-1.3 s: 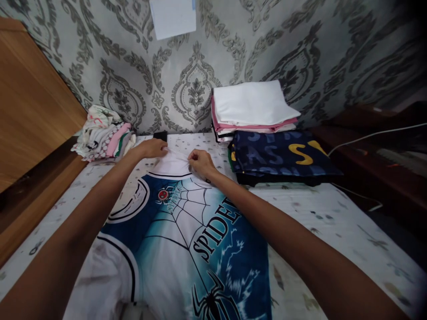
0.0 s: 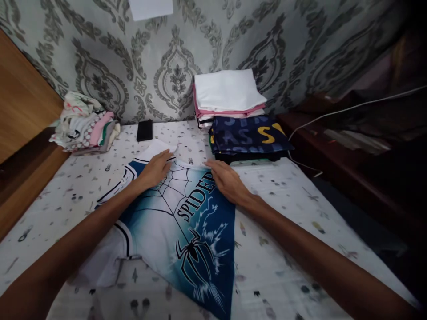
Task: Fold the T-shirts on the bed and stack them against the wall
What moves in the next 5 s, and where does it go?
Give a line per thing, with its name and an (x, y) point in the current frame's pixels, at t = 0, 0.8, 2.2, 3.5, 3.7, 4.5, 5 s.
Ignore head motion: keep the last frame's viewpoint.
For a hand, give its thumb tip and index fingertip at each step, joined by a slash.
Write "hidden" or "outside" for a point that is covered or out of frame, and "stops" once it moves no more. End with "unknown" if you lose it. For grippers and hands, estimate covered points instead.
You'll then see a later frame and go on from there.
blue and white Spider T-shirt: (169, 210) (170, 207) (167, 207) (170, 211) (171, 212) (166, 217) (165, 219)
left hand: (170, 162)/(173, 155) (177, 157)/(181, 157) (205, 181)/(203, 167) (255, 304)/(256, 254) (225, 271)/(220, 232) (78, 261)/(68, 262) (59, 275)/(62, 257)
right hand: (212, 171)/(202, 164) (234, 177)/(234, 178) (234, 180)/(230, 182) (199, 168)/(191, 166) (200, 172)/(189, 167) (140, 290)/(126, 281) (107, 270)/(106, 268)

